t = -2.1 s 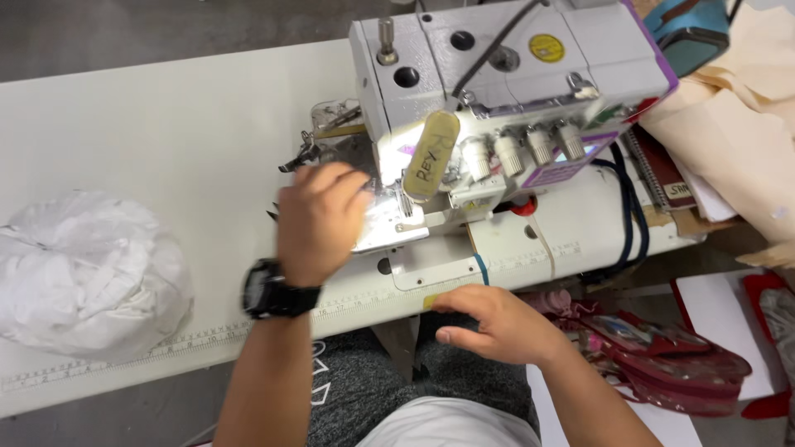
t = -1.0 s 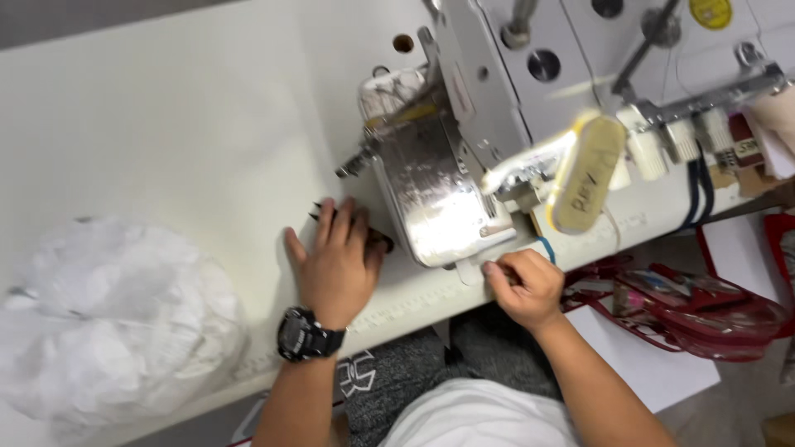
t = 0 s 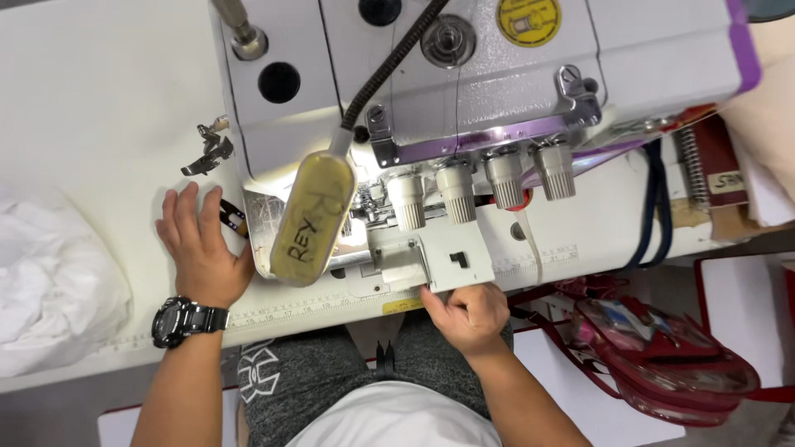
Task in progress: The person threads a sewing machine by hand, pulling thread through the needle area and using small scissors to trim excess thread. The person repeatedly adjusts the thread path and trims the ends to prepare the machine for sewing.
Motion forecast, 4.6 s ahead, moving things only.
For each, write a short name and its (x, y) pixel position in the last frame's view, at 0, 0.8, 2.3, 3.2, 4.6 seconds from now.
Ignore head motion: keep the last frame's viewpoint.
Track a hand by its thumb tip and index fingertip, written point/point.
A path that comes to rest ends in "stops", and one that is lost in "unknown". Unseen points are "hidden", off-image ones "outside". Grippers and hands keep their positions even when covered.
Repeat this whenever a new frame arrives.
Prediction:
small black thread snips: (232, 219) (232, 219) (191, 248) (350, 240) (352, 275)
white hinged sewing machine front cover: (445, 257) (417, 272) stops
left hand: (256, 238)/(217, 195) (260, 243)/(191, 219) (70, 324)/(47, 295) (312, 279)/(281, 217) (313, 225)/(315, 222)
right hand: (425, 293)/(457, 317) (403, 381)/(415, 373) (211, 278)/(204, 275) (337, 267)/(338, 266) (334, 303)/(341, 304)

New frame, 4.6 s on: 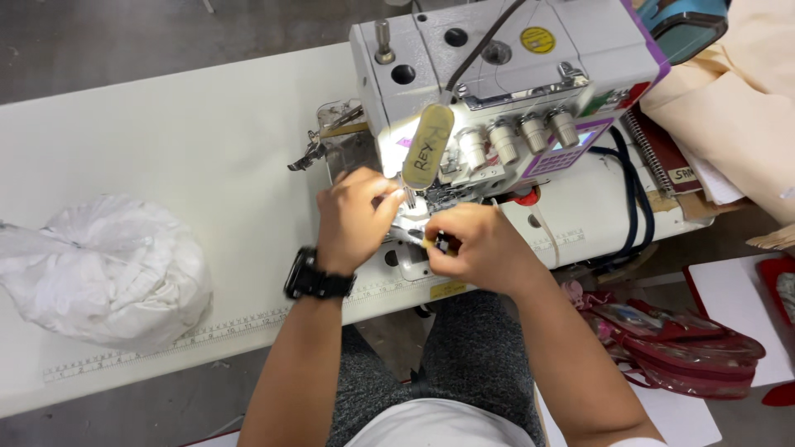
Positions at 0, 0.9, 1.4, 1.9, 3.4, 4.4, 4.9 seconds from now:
small black thread snips: (432, 241) (422, 295) (409, 272) (393, 336) (394, 350) (393, 294) (392, 290)
thin white sewing thread: hidden hidden hidden (388, 288) (359, 356) (386, 263) (385, 263)
left hand: (401, 203)/(400, 204) (312, 407)/(299, 424) unknown
right hand: (427, 253)/(433, 252) (420, 311)/(416, 302) (382, 278)/(377, 270) (387, 327)/(396, 332) (373, 331)/(369, 336) (382, 305)/(370, 295) (380, 301)/(373, 294)

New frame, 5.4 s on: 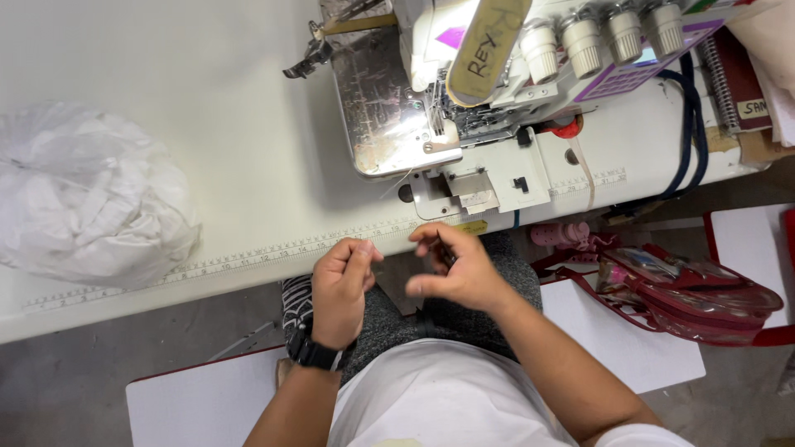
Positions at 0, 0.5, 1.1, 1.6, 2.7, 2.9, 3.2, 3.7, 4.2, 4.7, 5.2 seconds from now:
small black thread snips: (442, 253) (502, 239) (456, 267) (455, 219) (548, 227) (546, 226) (558, 234) (491, 191) (503, 167) (460, 190) (522, 189)
thin white sewing thread: (395, 186) (427, 256) (425, 227) (424, 205) (411, 176) (411, 176) (411, 176) (426, 159) (442, 143) (383, 145) (467, 188)
left hand: (372, 252)/(387, 266) (396, 274)/(399, 268) (441, 269)/(447, 275) (411, 216)/(413, 215) (447, 212)/(443, 203) (479, 228)/(449, 222) (443, 240)/(433, 221) (450, 160)/(419, 141) (430, 128)/(422, 138) (348, 144)/(341, 152) (473, 182)/(479, 178)
right hand: (407, 290)/(411, 246) (477, 266)/(466, 260) (424, 276)/(420, 275) (441, 218)/(437, 210) (516, 218)/(524, 207) (514, 217)/(523, 206) (525, 219)/(541, 207) (457, 175)/(458, 171) (468, 152)/(466, 145) (435, 172)/(432, 173) (487, 187)/(473, 211)

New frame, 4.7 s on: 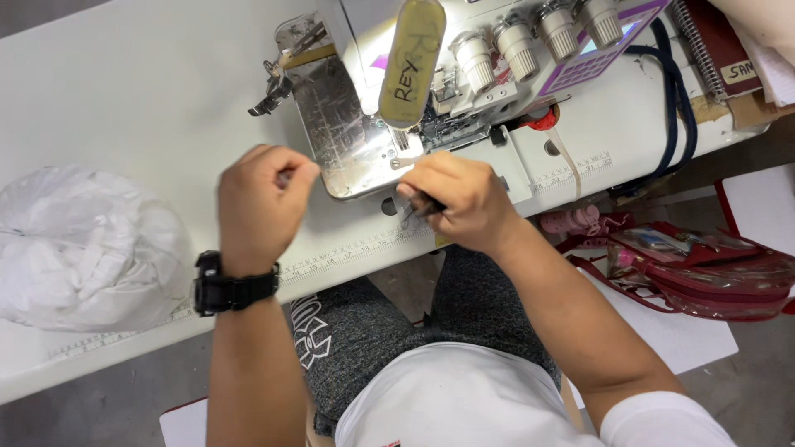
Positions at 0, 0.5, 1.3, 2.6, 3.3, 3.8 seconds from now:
small black thread snips: (427, 204) (488, 196) (446, 226) (509, 185) (503, 175) (461, 230)
thin white sewing thread: (354, 166) (438, 199) (425, 192) (443, 189) (439, 175) (413, 210)
left hand: (314, 173)/(309, 182) (434, 196)/(441, 192) (430, 201)/(433, 201) (426, 193)/(422, 200) (418, 178)/(416, 183) (407, 204)/(412, 206)
right hand: (399, 190)/(399, 190) (452, 199)/(443, 222) (448, 212)/(416, 218) (474, 188)/(466, 179) (478, 164)/(472, 169) (460, 215)/(430, 210)

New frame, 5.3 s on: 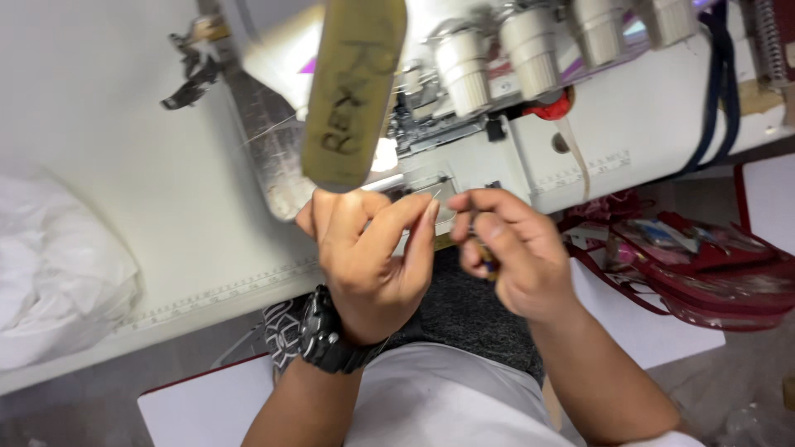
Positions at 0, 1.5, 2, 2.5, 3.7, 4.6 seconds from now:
small black thread snips: (484, 252) (624, 167) hidden hidden (626, 167) (629, 164)
thin white sewing thread: (439, 191) (264, 126) (256, 130) (253, 132) (269, 133) hidden
left hand: (425, 206)/(429, 211) (326, 128)/(356, 160) (327, 131)/(350, 161) (328, 125)/(350, 157) (342, 129)/(354, 164) (367, 111)/outside
right hand: (487, 227)/(460, 210) (650, 150)/(637, 156) (669, 130)/(651, 78) (690, 133)/(667, 83) (646, 155)/(627, 154) (649, 151)/(634, 155)

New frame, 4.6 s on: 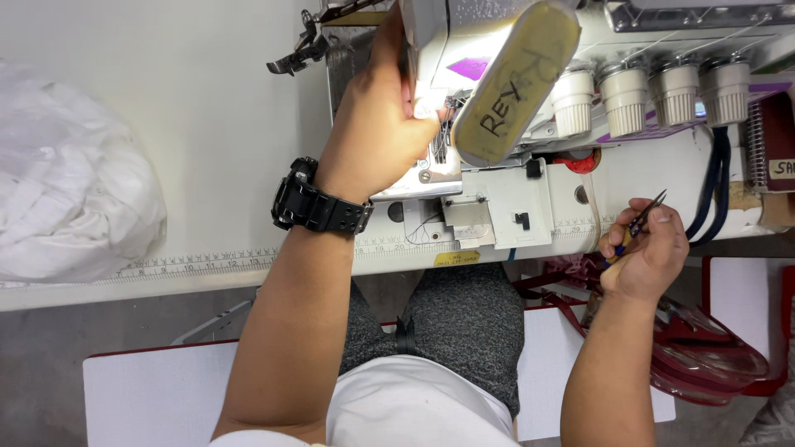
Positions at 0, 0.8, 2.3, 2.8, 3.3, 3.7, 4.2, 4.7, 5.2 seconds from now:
small black thread snips: (636, 227) (631, 231) (624, 237) (573, 278) (477, 224) (513, 305) (472, 303) (464, 274) (527, 278)
thin white sewing thread: hidden hidden (372, 115) (440, 205) (437, 237) (478, 288) (472, 242) (470, 236) (456, 196)
left hand: (443, 124)/(413, 11) (433, 123)/(406, 4) (460, 200)/(427, 146) (435, 219)/(436, 217) (438, 253)/(442, 253) (451, 278)/(478, 271) (461, 249)/(460, 250) (463, 249)/(467, 251) (447, 207)/(442, 214)
right hand: (655, 220)/(641, 220) (652, 219)/(638, 221) (647, 223)/(631, 224) (589, 253)/(574, 242) (435, 220)/(433, 213) (479, 300)/(473, 299) (474, 288)/(443, 274) (465, 255)/(438, 261) (534, 251)/(515, 245)

